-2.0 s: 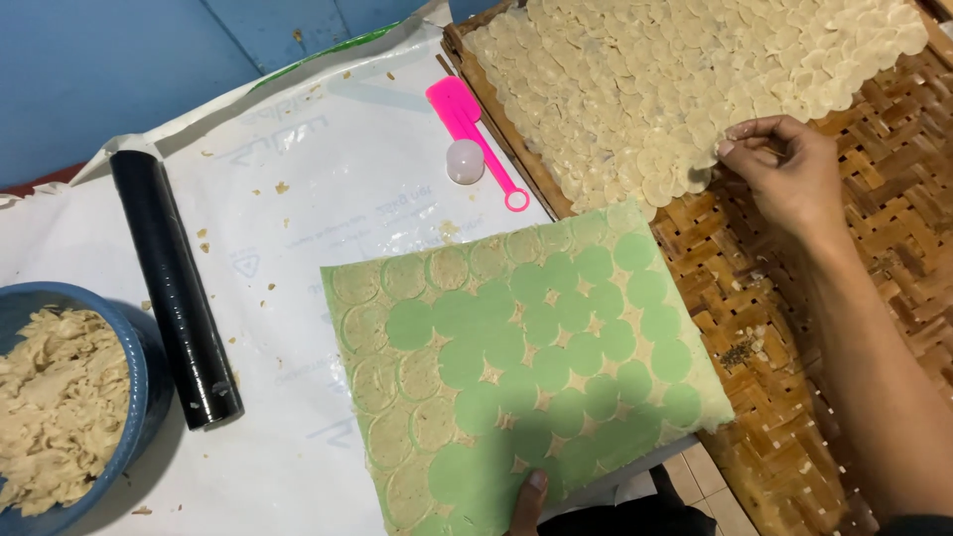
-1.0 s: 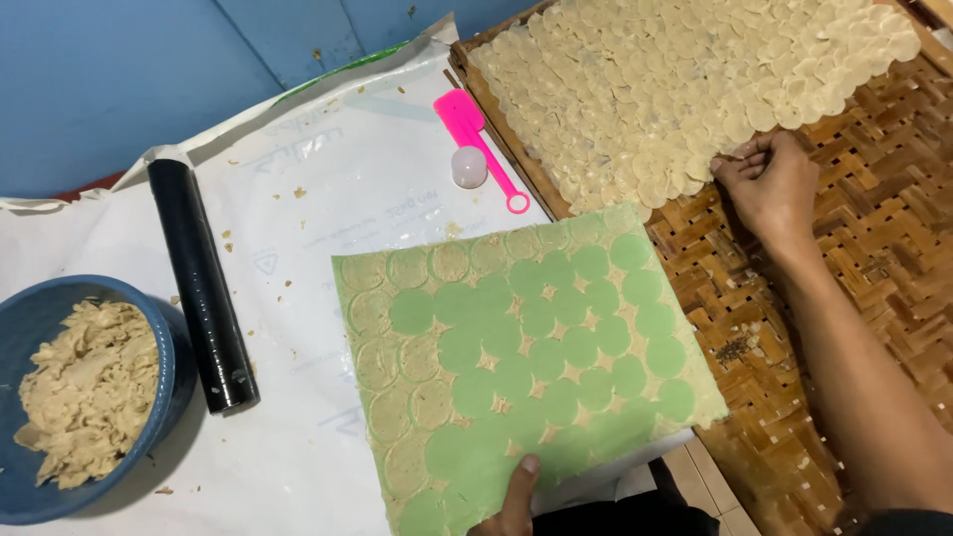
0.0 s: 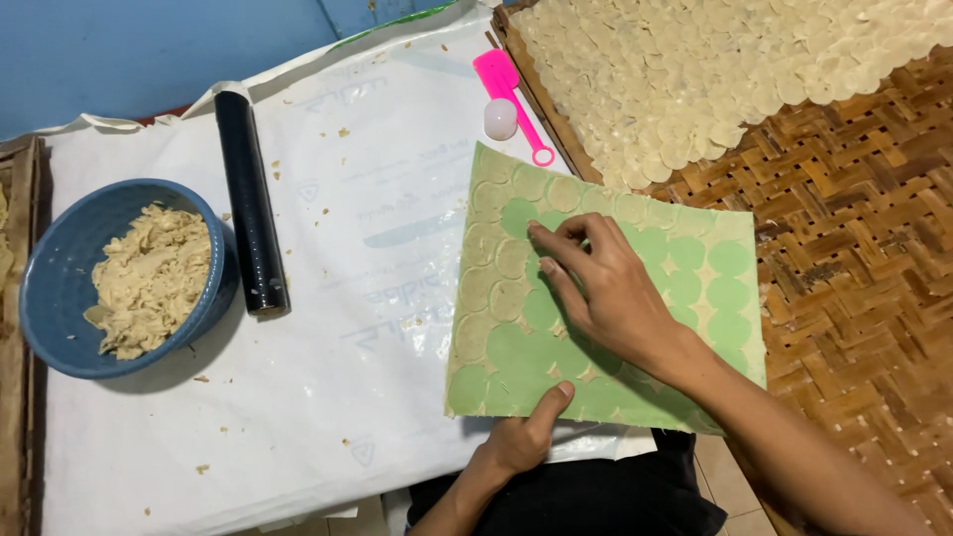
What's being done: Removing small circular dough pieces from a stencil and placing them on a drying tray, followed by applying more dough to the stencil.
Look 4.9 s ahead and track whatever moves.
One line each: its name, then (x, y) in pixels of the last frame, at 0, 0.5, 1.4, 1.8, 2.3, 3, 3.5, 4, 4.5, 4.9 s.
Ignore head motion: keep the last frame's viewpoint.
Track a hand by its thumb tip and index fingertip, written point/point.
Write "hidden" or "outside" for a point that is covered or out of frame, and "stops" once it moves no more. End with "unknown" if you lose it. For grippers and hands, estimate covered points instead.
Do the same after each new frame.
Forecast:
green stencil sheet: (608, 298) (609, 301) (596, 314) (600, 318) (594, 315) (618, 297) (607, 283) (611, 276) (613, 278) (621, 292)
round dough piece: (512, 258) (512, 258) (699, 204) (741, 147) (746, 117) (740, 124) hidden hidden hidden hidden
round dough piece: (506, 299) (514, 296) (498, 304) (496, 302) (489, 296) (512, 280) (513, 271) (500, 258) (520, 262) (644, 196)
round dough piece: (563, 194) (564, 199) (560, 208) (562, 207) (556, 202) (570, 192) (567, 186) (567, 186) (571, 184) (582, 187)
round dough piece: (475, 290) (486, 288) (467, 294) (462, 293) (454, 287) (481, 273) (486, 266) stops
round dough piece: (471, 337) (482, 334) (459, 337) (453, 336) (446, 332) (473, 314) (478, 306) stops
round dough piece: (529, 182) (533, 190) (526, 197) (528, 195) (522, 190) (537, 184) (537, 178) (537, 178) (541, 176) (549, 178)
round dough piece: (481, 246) (491, 248) (476, 253) (472, 251) (464, 246) (488, 234) (491, 230) (493, 232) (495, 229) (500, 228)
left hand: (561, 392)/(574, 380) (565, 388)/(575, 375) (546, 396)/(554, 372) (546, 398)/(548, 370) (537, 397)/(531, 358) (568, 370)/(573, 355) (566, 362)/(563, 337) (566, 362)/(562, 336) (570, 364)/(572, 345) (576, 366)/(576, 357)
right hand: (545, 264)/(530, 230) (522, 263)/(527, 250) (712, 209)/(715, 196) (755, 146)/(757, 140) (762, 118)/(766, 113) (760, 122)/(766, 107) (540, 251)/(531, 231) (511, 265)/(514, 258) (539, 269)/(540, 256) (663, 205)/(661, 193)

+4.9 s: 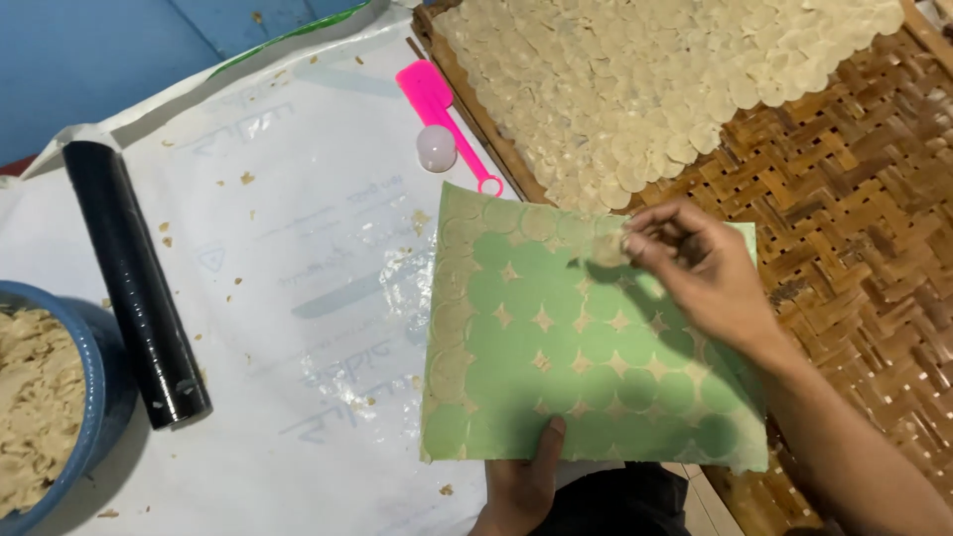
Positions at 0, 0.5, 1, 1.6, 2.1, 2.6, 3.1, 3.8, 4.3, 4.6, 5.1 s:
round dough piece: (610, 246) (728, 154) (741, 129) hidden hidden (734, 157) (734, 157) (734, 157) (734, 157) (734, 157) (733, 144)
small dough scrap: hidden (716, 180) (716, 180) (723, 164) (739, 170) (767, 150) (740, 175) (667, 290) (683, 300) (693, 299) (699, 296)
round dough piece: (500, 216) (518, 216) (521, 216) (517, 216) (516, 218) (511, 220) (517, 218) (511, 216) (510, 216) (513, 213) (516, 211)
right hand: (631, 250)/(627, 236) (749, 148)/(746, 140) (758, 116)/(761, 110) (734, 146)/(743, 144) (752, 173)/(758, 166) (782, 150)/(781, 140) (748, 172)/(749, 163) (684, 295)/(682, 280) (700, 293)/(724, 292) (760, 157)/(761, 143) (746, 153)/(756, 139)

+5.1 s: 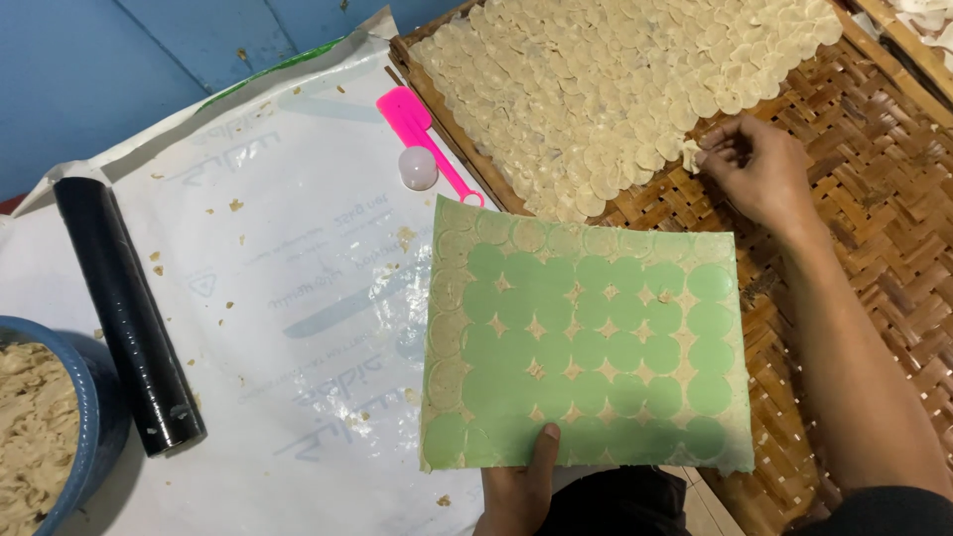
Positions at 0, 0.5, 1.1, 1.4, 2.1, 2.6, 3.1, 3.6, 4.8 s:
round dough piece: (691, 155) (681, 138) hidden hidden hidden hidden hidden hidden hidden
small dough scrap: (664, 298) (661, 296) (667, 301) (668, 302) (671, 302) (673, 303) (666, 300) (670, 304) (642, 309)
round dough piece: (529, 235) (527, 235) (532, 238) (531, 242) (532, 240) (546, 214) (686, 168) (697, 124) hidden
right hand: (705, 162)/(713, 149) (700, 136)/(700, 131) (629, 191)/(621, 178) (541, 261)/(541, 243) (549, 245)/(547, 238) (571, 221)/(566, 213) (697, 160)/(699, 152) (705, 126)/(713, 112) (450, 352)/(435, 324)

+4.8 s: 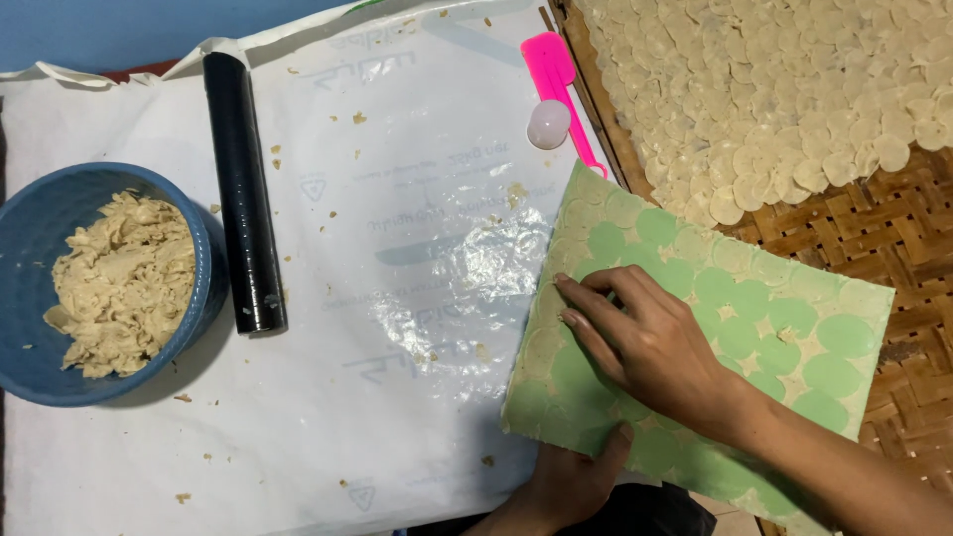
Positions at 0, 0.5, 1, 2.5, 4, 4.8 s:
small dough scrap: (783, 333) (790, 334) (789, 338) (805, 332) hidden (779, 328)
round dough piece: (552, 302) (556, 308) (557, 307) (911, 147) hidden hidden
left hand: (623, 436)/(624, 394) (624, 437)/(629, 406) (623, 437)/(623, 404) (625, 428)/(616, 395) (629, 434)/(635, 421) (620, 431)/(614, 380)
right hand: (568, 314)/(561, 281) (567, 314)/(572, 299) (567, 322)/(564, 295) (935, 141)/(945, 138) (763, 235)/(759, 217) (552, 351)/(557, 335)

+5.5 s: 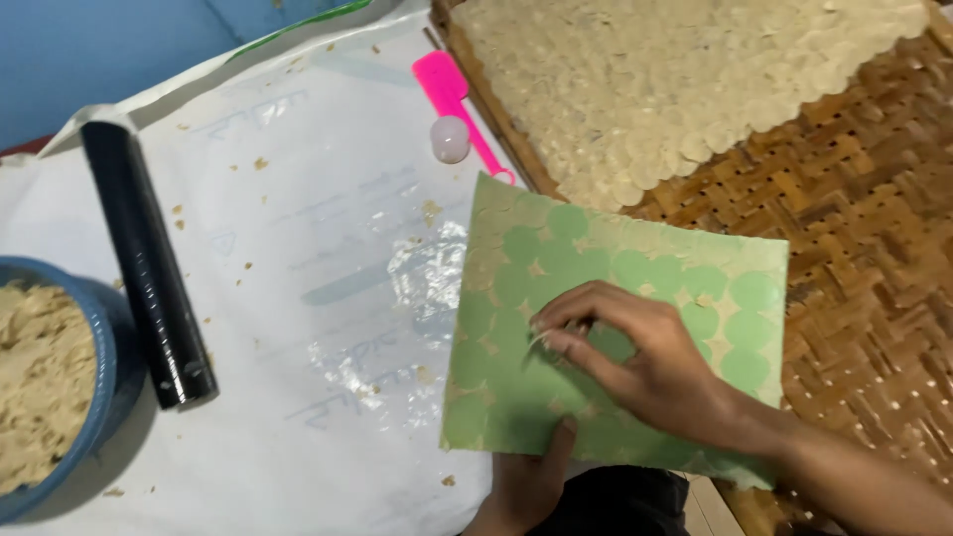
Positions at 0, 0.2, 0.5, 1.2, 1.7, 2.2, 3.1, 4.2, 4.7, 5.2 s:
green stencil sheet: (618, 337) (621, 336) (618, 336) (627, 340) (642, 345) (634, 344) (627, 348) (627, 350) stops
small dough scrap: (701, 301) (711, 298) (707, 296) (715, 299) (731, 305) hidden hidden (720, 309) stops
round dough piece: (542, 342) (690, 203) (775, 143) (815, 107) hidden hidden hidden hidden hidden hidden
round dough piece: (532, 210) (538, 208) (533, 206) (539, 206) (555, 210) (546, 208) (544, 194) (836, 106) (836, 94) hidden
round dough piece: (481, 268) (483, 265) (480, 264) (483, 263) (504, 264) (495, 264) (487, 264) (480, 271) (481, 272) (492, 269)
left hand: (565, 429)/(557, 396) (569, 426)/(561, 401) (569, 422)/(556, 392) (571, 424)/(552, 387) (584, 430)/(577, 406) (579, 430)/(557, 387) (567, 430)/(557, 396) (567, 434)/(555, 401) (568, 433)/(557, 402) (574, 436)/(564, 397)
right hand: (555, 347)/(550, 330) (710, 212)/(704, 196) (794, 142)/(796, 133) (833, 95)/(834, 95) (695, 192)/(688, 176) (553, 226)/(559, 210) (558, 199)/(555, 191) (854, 103)/(859, 95) (846, 100)/(870, 77) (871, 80)/(907, 66)

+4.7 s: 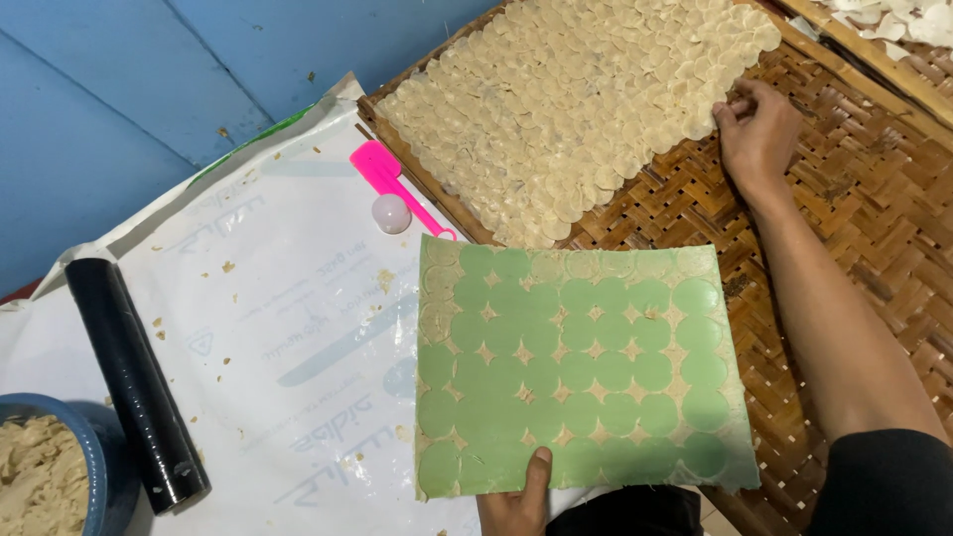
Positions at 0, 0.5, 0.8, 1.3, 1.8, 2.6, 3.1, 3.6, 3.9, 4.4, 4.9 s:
green stencil sheet: (581, 368) (585, 369) (587, 369) (589, 362) (582, 358) (583, 360) (568, 361) (570, 374) (580, 380) (588, 300) (606, 284)
small dough scrap: (651, 314) (651, 316) (650, 315) (649, 313) (646, 305) (644, 306) (638, 307) (648, 324) (670, 343) (685, 300) (703, 279)
round dough piece: (435, 322) (444, 317) (448, 316) (449, 314) (429, 312) (438, 319) (639, 178) (719, 103) (731, 103) (735, 98) hidden
left hand: (542, 459)/(527, 431) (545, 460)/(531, 424) (548, 462)/(529, 423) (551, 460)/(532, 424) (543, 455)/(517, 418) (542, 452)/(519, 410) (533, 454)/(517, 424) (526, 470)/(496, 423) (522, 469)/(499, 418) (515, 350)/(516, 325) (530, 319)/(532, 302)
right hand: (723, 110)/(735, 89) (723, 96)/(748, 80) (524, 272)/(514, 260) (450, 322)/(432, 302) (434, 315)/(439, 302) (459, 315)/(450, 302) (651, 173)/(650, 165) (729, 113)/(730, 103) (745, 105)/(751, 89) (754, 91)/(746, 101) (670, 198)/(666, 189)

